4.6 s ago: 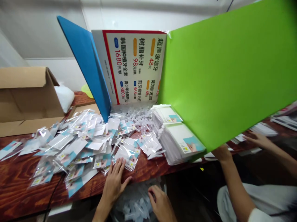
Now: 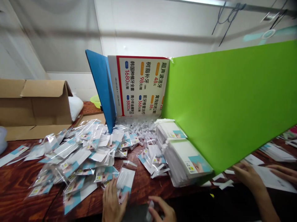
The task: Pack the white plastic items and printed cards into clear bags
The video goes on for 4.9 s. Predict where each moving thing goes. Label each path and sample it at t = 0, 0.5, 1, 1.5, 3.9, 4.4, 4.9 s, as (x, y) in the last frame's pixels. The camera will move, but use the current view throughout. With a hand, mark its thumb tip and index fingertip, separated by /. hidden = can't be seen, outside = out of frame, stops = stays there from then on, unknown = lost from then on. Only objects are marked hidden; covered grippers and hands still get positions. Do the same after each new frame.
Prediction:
clear bag with printed card: (125, 183) (118, 200) (123, 207) (128, 213) hidden hidden hidden
small white plastic item: hidden (146, 180) (129, 200) hidden hidden hidden hidden
left hand: (123, 190)/(117, 179) (113, 205)/(110, 193) (115, 202)/(115, 194) (120, 204)/(120, 196) (153, 156)/(158, 151) (156, 167)/(159, 154) (155, 165)/(158, 155)

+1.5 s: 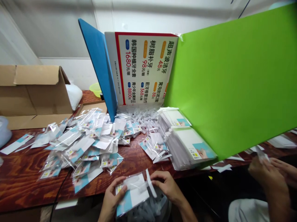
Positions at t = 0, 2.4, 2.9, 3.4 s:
left hand: (126, 185)/(125, 179) (156, 143)/(161, 138) (159, 153)/(162, 142) (158, 152)/(162, 143)
right hand: (151, 181)/(148, 182) (156, 156)/(149, 150) (172, 180)/(168, 165) (249, 202)/(253, 188)

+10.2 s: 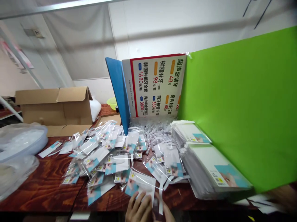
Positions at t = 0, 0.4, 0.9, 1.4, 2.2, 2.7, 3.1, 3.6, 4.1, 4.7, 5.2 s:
clear bag with printed card: (141, 186) (147, 198) (136, 204) (141, 214) (148, 175) (170, 161) stops
clear bag with printed card: (117, 163) (117, 163) (117, 163) (117, 163) (117, 163) (117, 163) (116, 163) (124, 168) (144, 198) (153, 201) (156, 201)
small white plastic item: hidden hidden (163, 204) (156, 216) hidden hidden hidden hidden hidden hidden hidden
small white plastic item: hidden hidden hidden hidden hidden hidden hidden (158, 215) (162, 205) (160, 204) hidden
left hand: (147, 209)/(152, 201) (137, 201)/(134, 191) (130, 199)/(130, 195) (127, 198)/(128, 196) (139, 170)/(142, 169) (128, 182)/(130, 180) (122, 172)/(119, 163) (120, 177)/(124, 171) (132, 205)/(140, 199) (139, 210)/(148, 203) (145, 211)/(154, 205)
right hand: (154, 219)/(150, 195) (161, 199)/(157, 197) (165, 214)/(159, 194) (164, 210)/(158, 209) (176, 195)/(166, 192) outside/(162, 221) unknown

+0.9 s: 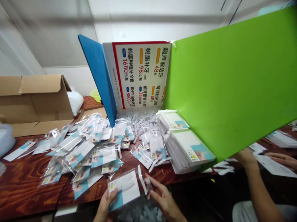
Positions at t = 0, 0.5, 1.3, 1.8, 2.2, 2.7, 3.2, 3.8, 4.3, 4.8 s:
clear bag with printed card: (124, 189) (129, 196) (135, 162) (156, 147) stops
clear bag with printed card: (104, 157) (104, 157) (104, 157) (104, 157) (102, 155) (111, 159) (131, 183) (140, 184) (143, 183) (143, 143)
small white plastic item: (148, 184) (141, 195) hidden hidden hidden hidden hidden hidden hidden hidden
small white plastic item: hidden hidden hidden hidden hidden (144, 193) (148, 185) (146, 185) hidden hidden
left hand: (118, 186)/(118, 183) (115, 185)/(116, 183) (126, 159)/(129, 158) (116, 171)/(118, 169) (109, 163)/(105, 155) (108, 168)/(111, 162) (120, 190)/(127, 184) (127, 193)/(135, 186) (132, 193)/(140, 186) (143, 151)/(146, 143)
right hand: (150, 192)/(145, 176) (149, 189)/(143, 189) (159, 175)/(151, 174) (151, 199)/(148, 198) unknown

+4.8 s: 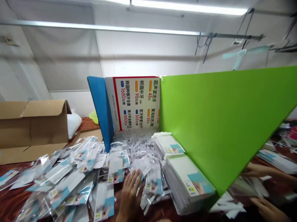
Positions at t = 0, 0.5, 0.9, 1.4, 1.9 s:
clear bag with printed card: (116, 168) (113, 167) (112, 176) outside outside
left hand: (138, 182)/(141, 172) (116, 168)/(109, 166) (119, 176)/(111, 171) outside outside
right hand: (165, 203)/(164, 193) (198, 196)/(195, 177) outside outside outside

